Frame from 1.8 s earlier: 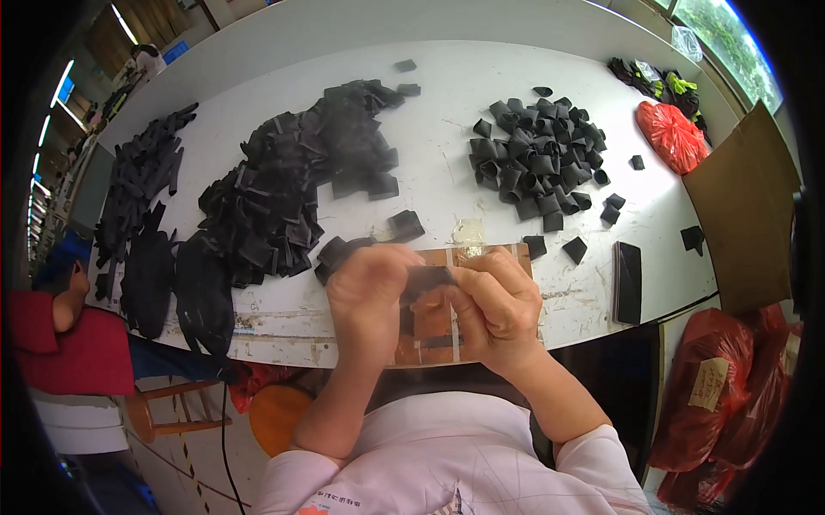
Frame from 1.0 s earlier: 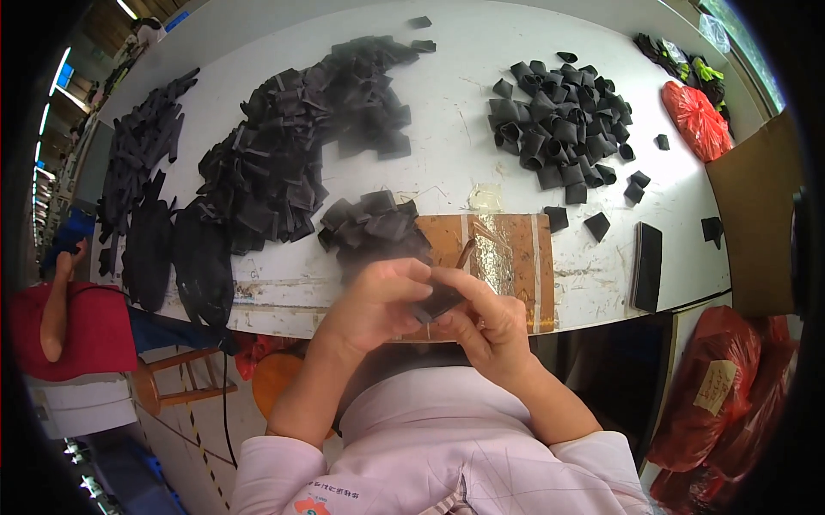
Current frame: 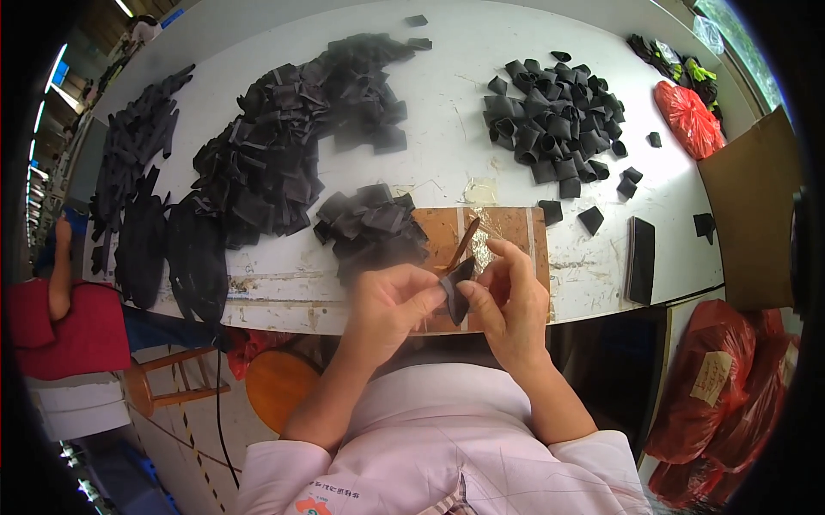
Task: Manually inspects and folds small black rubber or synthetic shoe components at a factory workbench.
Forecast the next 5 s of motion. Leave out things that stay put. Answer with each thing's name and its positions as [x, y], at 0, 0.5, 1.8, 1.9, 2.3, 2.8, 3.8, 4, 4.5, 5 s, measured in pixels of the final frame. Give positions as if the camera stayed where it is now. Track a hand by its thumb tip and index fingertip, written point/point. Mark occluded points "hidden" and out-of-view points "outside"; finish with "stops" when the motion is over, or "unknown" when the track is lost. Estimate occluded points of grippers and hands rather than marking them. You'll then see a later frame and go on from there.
small black fabric loop: [456, 288] [461, 283] [446, 226] [449, 232] [441, 239] hidden hidden hidden hidden hidden
small black fabric loop: hidden hidden hidden hidden hidden hidden hidden hidden [468, 315] [451, 303]
left hand: [447, 292]/[447, 294] [446, 279]/[442, 263] [395, 229]/[407, 216] [398, 231]/[408, 220] [409, 238]/[413, 231] [365, 190]/[353, 188] [413, 278]/[402, 264] [417, 300]/[409, 291] [434, 312]/[431, 291] [443, 307]/[442, 306]
right hand: [462, 293]/[463, 284] [481, 269]/[478, 265] [459, 250]/[478, 221] [463, 248]/[478, 221] [458, 250]/[471, 233] [522, 228]/[495, 239] [472, 291]/[478, 297] [464, 303]/[472, 304] [474, 291]/[464, 277] [453, 315]/[465, 292]

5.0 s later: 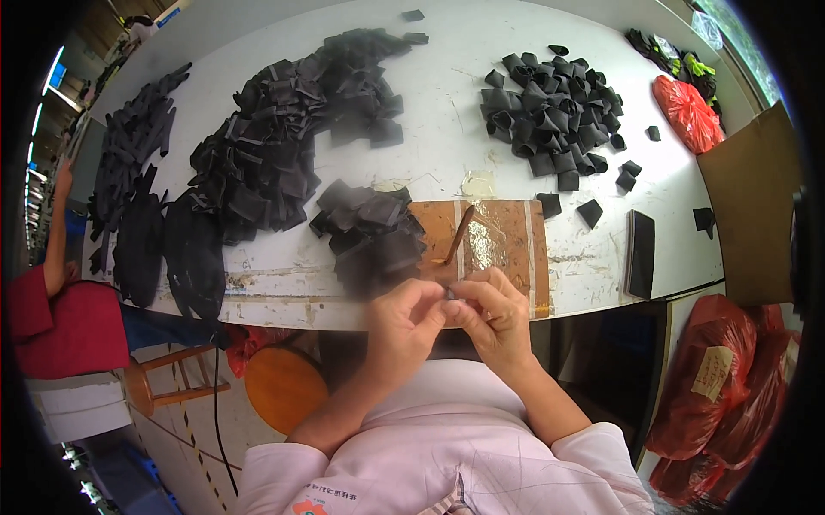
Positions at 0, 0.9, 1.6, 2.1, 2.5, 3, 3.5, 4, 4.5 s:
small black fabric loop: [449, 295] [455, 217] [433, 211] [450, 219] [596, 100] hidden hidden hidden hidden
small black fabric loop: hidden hidden hidden hidden hidden [348, 184] [438, 283] [433, 272] [441, 280]
left hand: [441, 298]/[440, 298] [421, 221]/[439, 191] [381, 201]/[398, 197] [462, 226]/[452, 195] [348, 186]/[335, 181] [328, 191]/[321, 193] [405, 270]/[416, 270] [433, 283]/[430, 285] [432, 282]/[435, 269]
right hand: [451, 307]/[462, 284] [482, 182]/[477, 225] [452, 236]/[472, 209] [474, 225]/[483, 212] [592, 137]/[560, 144] [413, 291]/[416, 287] [447, 268]/[427, 274] [440, 290]/[446, 275] [461, 270]/[462, 277]

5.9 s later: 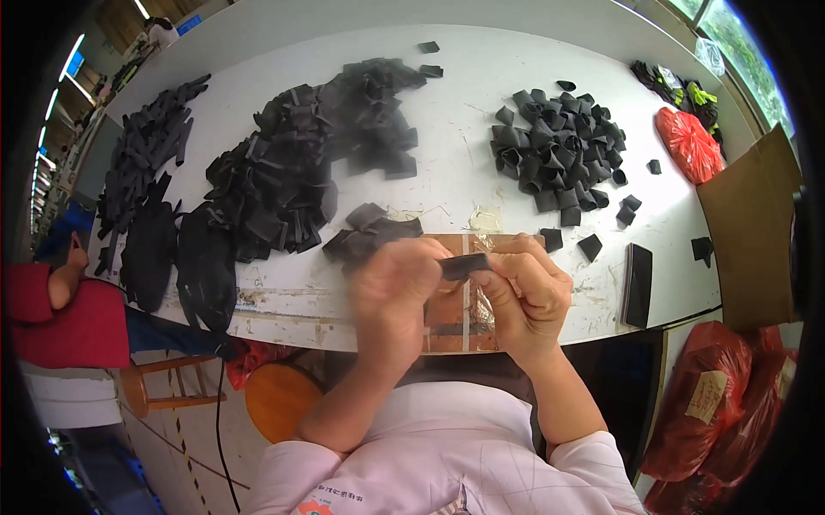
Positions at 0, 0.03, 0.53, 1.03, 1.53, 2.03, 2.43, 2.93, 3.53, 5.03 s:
small black fabric loop: hidden hidden hidden [433, 330] [464, 305] [453, 290] [455, 287] [462, 290] [487, 262] [597, 142]
left hand: [429, 266]/[436, 260] [427, 262]/[434, 257] [362, 214]/[349, 211] [436, 288]/[438, 289] [448, 307]/[453, 302] [459, 308]/[452, 307] [442, 297]/[443, 292] [435, 278]/[443, 260] [476, 254]/[478, 232] [418, 312]/[414, 298]
right hand: [467, 274]/[477, 265] [471, 271]/[481, 263] [485, 280]/[470, 287] [447, 298]/[439, 302] [477, 289]/[467, 301] [465, 311]/[469, 299] [466, 299]/[466, 292] [484, 267]/[481, 298] [475, 276]/[494, 235] [548, 222]/[523, 236]

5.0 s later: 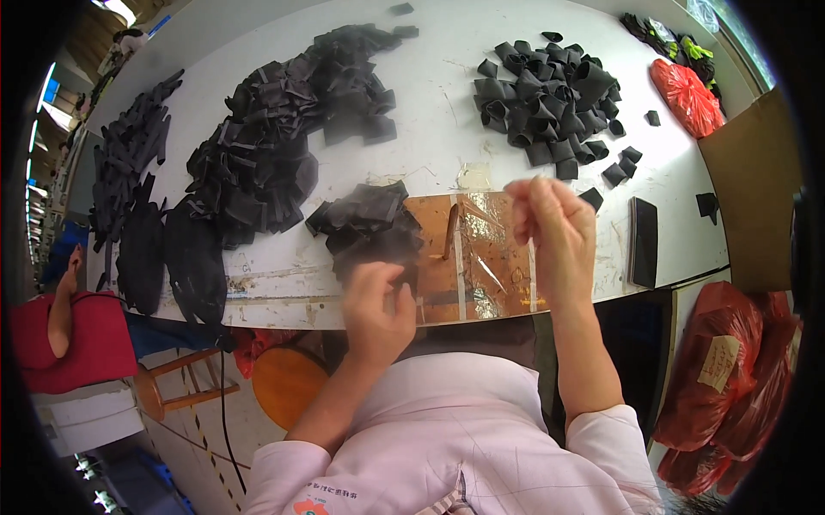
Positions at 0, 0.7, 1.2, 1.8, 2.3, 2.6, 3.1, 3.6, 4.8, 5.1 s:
small black fabric loop: hidden [424, 276] [440, 304] [461, 285] [461, 280] [455, 225] [461, 218] [424, 210] hidden hidden
left hand: [409, 284]/[404, 269] [418, 303]/[416, 290] [419, 295]/[423, 292] [449, 292]/[445, 283] [424, 256]/[427, 239] [424, 213]/[434, 190] [434, 212]/[442, 197] [362, 205]/[388, 193] [398, 267]/[399, 265] [392, 276]/[394, 268]
right hand: [544, 178]/[516, 196] [428, 275]/[423, 281] [438, 293]/[431, 293] [471, 286]/[469, 285] [482, 241]/[477, 269] [473, 198]/[470, 233] [456, 232]/[474, 222] [446, 242]/[465, 221] [447, 281]/[443, 303] [431, 280]/[430, 300]

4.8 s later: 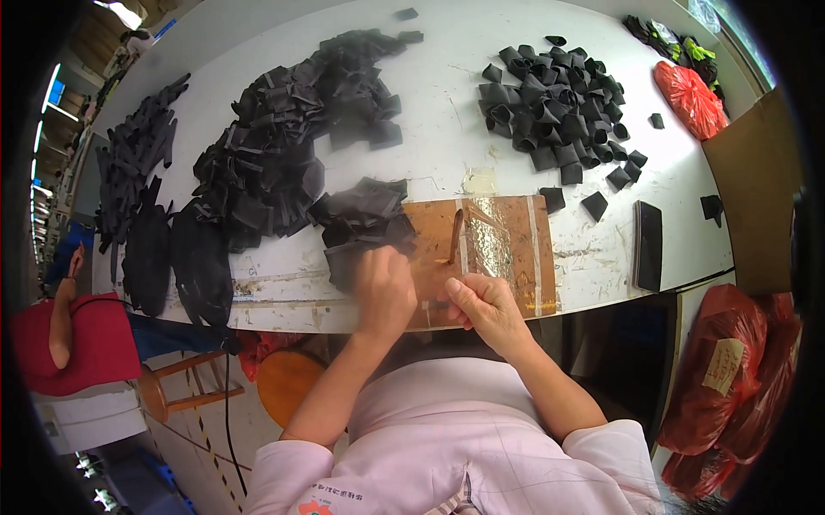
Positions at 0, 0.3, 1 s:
left hand: [402, 270]/[403, 268] [395, 279]/[397, 270] [432, 302]/[430, 294]
right hand: [451, 283]/[447, 305] [434, 282]/[434, 302] [449, 275]/[439, 279]

